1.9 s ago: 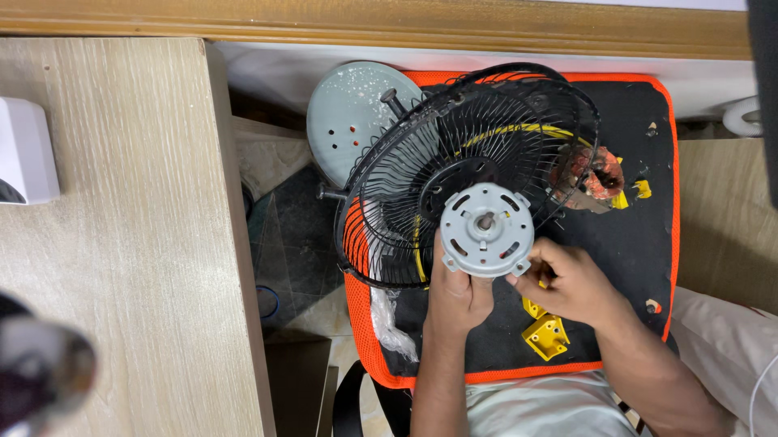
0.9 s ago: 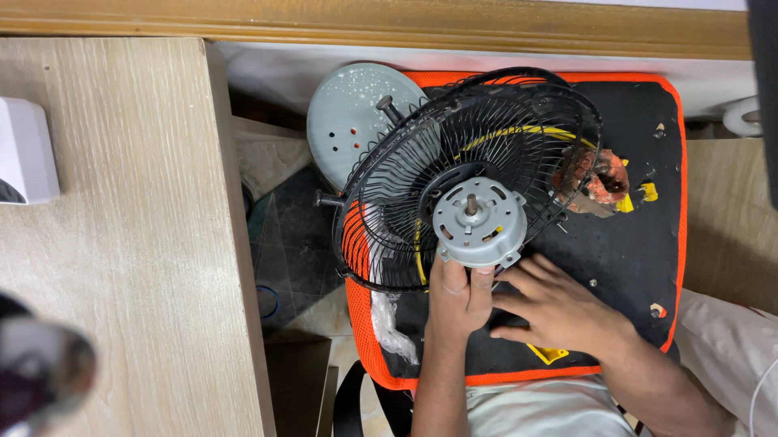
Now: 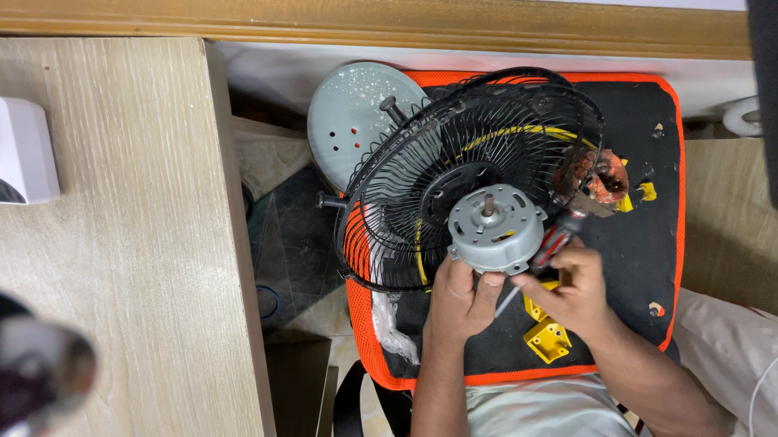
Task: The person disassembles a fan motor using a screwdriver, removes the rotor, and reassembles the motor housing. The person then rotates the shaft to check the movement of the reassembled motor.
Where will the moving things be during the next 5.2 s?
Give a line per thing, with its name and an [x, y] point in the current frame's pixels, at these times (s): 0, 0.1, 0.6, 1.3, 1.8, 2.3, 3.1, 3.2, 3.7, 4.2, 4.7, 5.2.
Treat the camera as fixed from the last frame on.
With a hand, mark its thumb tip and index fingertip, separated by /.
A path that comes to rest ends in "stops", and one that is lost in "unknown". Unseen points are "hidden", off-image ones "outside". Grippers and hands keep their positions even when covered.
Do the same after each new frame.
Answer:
gray motor housing with rotor and shaft: [495, 228] [500, 231] [514, 224] [525, 214] [524, 218] [523, 217] [525, 220] [529, 210] [527, 216] stops
red and black screwdriver: [547, 250] [576, 237] [537, 308] [526, 239] [518, 264] [499, 326] [502, 323] [531, 233] [517, 245] [506, 311] [485, 384] [511, 248]
left hand: [502, 272]/[495, 247] [509, 277]/[496, 242] [527, 264]/[498, 249] [527, 254]/[502, 234] [528, 264]/[504, 240] [526, 258]/[503, 241] [528, 263]/[507, 241] [525, 258]/[501, 236] [525, 261]/[506, 242] [529, 271]/[509, 243] [522, 255]/[500, 240] [524, 262]/[512, 253]
right hand: [518, 279]/[557, 260] [549, 261]/[589, 243] [549, 299]/[560, 285] [551, 251]/[571, 244] [547, 271]/[562, 262] [538, 322]/[542, 305] [548, 302]/[553, 303] [565, 238]/[581, 237] [554, 263]/[569, 256] [552, 303]/[560, 298] [541, 339]/[545, 336] [553, 260]/[563, 247]

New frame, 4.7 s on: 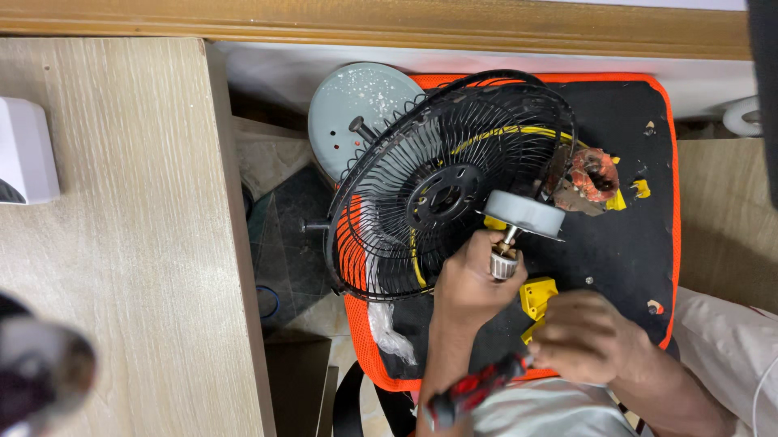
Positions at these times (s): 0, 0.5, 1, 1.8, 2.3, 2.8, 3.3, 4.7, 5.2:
gray motor housing with rotor and shaft: [523, 215] [522, 212] [521, 220] [529, 267] [545, 278] [536, 250] [535, 246] [524, 242] [522, 240]
red and black screwdriver: [484, 384] [510, 248] [505, 245] [553, 211] [600, 215] [591, 206] [589, 201] [570, 189] [628, 185]
left hand: [521, 255]/[499, 239] [523, 262]/[511, 252] [520, 259]/[496, 235] [515, 276]/[512, 257] [506, 268]/[526, 250] [560, 299]/[512, 225] [561, 293]/[511, 227] [542, 287]/[510, 212] [543, 284]/[523, 228]
right hand: [540, 339]/[544, 335] [553, 260]/[562, 247] [554, 250]/[548, 245] [595, 261]/[549, 232] [581, 294]/[563, 249] [560, 276]/[557, 226] [558, 269]/[553, 221] [588, 237]/[552, 218] [613, 227]/[587, 223]

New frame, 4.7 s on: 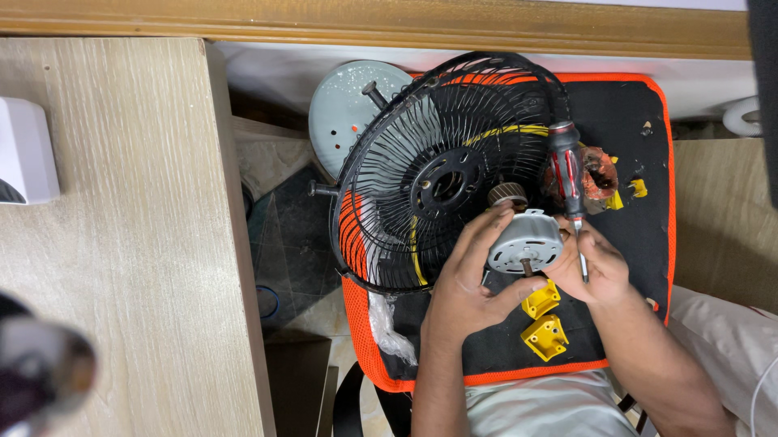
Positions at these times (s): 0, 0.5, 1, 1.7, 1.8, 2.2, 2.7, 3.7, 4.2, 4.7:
gray motor housing with rotor and shaft: [524, 242] [522, 239] [521, 239] [512, 244] [509, 246] [484, 271] [478, 269] [496, 280] [511, 268] [508, 266]
red and black screwdriver: [570, 188] [628, 185] [628, 188] [585, 197] [558, 202] [534, 211] [513, 221] hidden hidden [482, 223]
left hand: [542, 286]/[510, 211] [543, 283]/[523, 227] [540, 283]/[522, 226] [520, 273]/[495, 227] [520, 277]/[487, 229] [484, 289]/[451, 245] [472, 282]/[444, 235] [489, 327]/[479, 228] [546, 300]/[501, 223] [537, 286]/[496, 226]
right hand: [588, 236]/[552, 217] [613, 226]/[587, 222] [610, 230]/[593, 248] [551, 249]/[544, 246] [551, 250]/[537, 241] [540, 240]/[535, 237] [518, 275]/[534, 234] [519, 292]/[523, 258] [535, 293]/[513, 260] [516, 294]/[518, 269]

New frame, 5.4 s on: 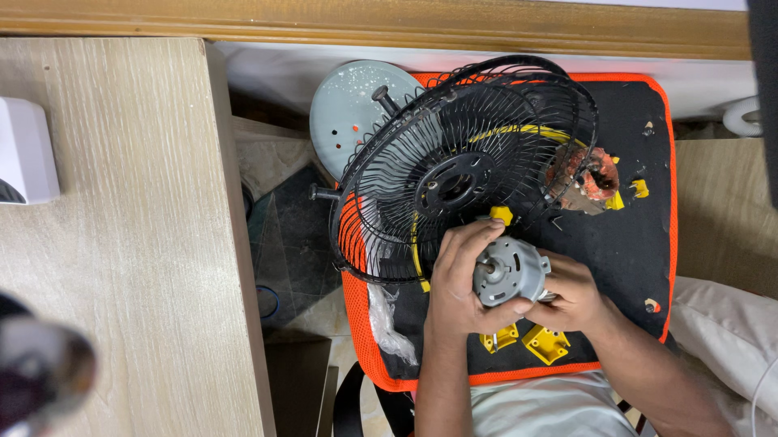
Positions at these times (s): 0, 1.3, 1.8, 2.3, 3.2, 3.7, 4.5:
gray motor housing with rotor and shaft: [508, 271] [507, 269] [507, 268] [511, 271] [520, 287] [505, 273] [519, 265]
left hand: [538, 301]/[498, 224] [534, 290]/[503, 231] [529, 286]/[502, 230] [533, 287]/[505, 237] [541, 342]/[522, 235] [531, 295]/[507, 233] [537, 309]/[507, 228]
right hand: [517, 297]/[517, 276] [515, 295]/[519, 272] [526, 296]/[516, 302] [519, 301]/[521, 294] [548, 293]/[514, 276] [510, 298]/[510, 289] [530, 284]/[518, 271]

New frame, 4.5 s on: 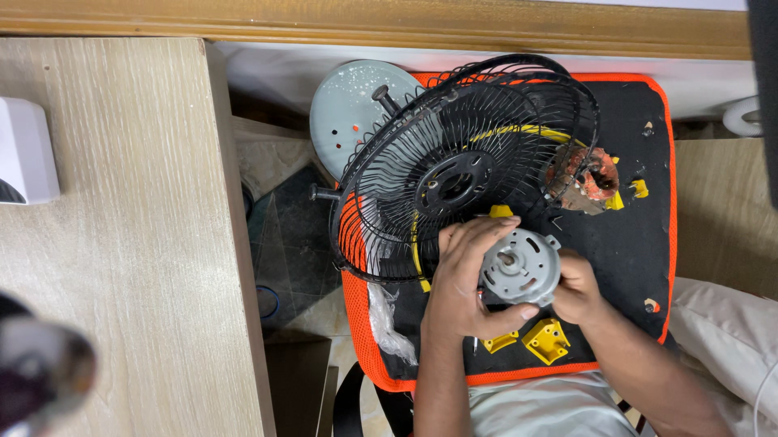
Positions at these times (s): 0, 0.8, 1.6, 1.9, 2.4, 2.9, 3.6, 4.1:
gray motor housing with rotor and shaft: [519, 266] [508, 269] [519, 283] [509, 274] [500, 266] stops
left hand: [537, 309]/[507, 228] [541, 291]/[506, 230] [546, 324]/[520, 233] [538, 297]/[511, 238] [525, 280]/[495, 234] [517, 273]/[488, 230] [512, 270]/[485, 235] [510, 272]/[492, 232]
right hand: [530, 284]/[518, 272] [515, 291]/[512, 283] [536, 295]/[518, 284] [522, 299]/[512, 274] [503, 299]/[510, 275] [519, 294]/[499, 260] [514, 308]/[538, 246] [515, 312]/[532, 253]

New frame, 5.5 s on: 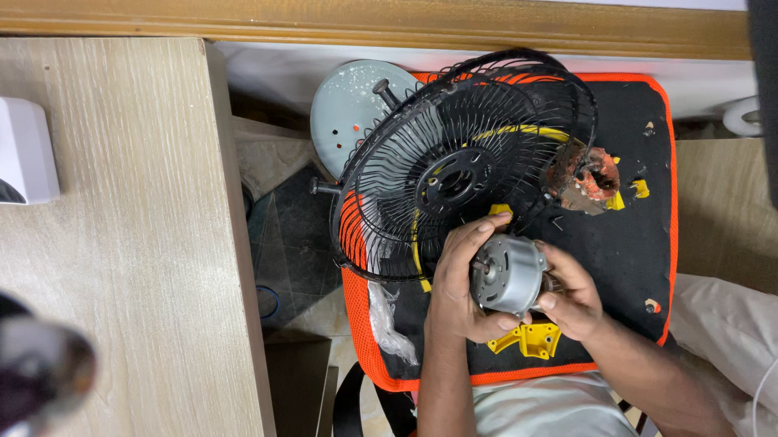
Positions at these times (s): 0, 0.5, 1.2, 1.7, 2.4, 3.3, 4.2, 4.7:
gray motor housing with rotor and shaft: [507, 273] [503, 278] [502, 277] [504, 278] [546, 275] [537, 260] [536, 285] [538, 271]
left hand: [520, 320]/[487, 227] [525, 306]/[501, 239] [509, 289]/[499, 235] [517, 298]/[502, 239] [534, 298]/[528, 247] [554, 318]/[531, 241] [537, 307]/[535, 245] [537, 288]/[532, 241]
right hand: [542, 298]/[534, 245] [538, 301]/[515, 262] [528, 313]/[519, 261] [529, 312]/[520, 259] [584, 292]/[535, 244] [559, 281]/[536, 248] [570, 297]/[553, 297] [570, 297]/[543, 276]

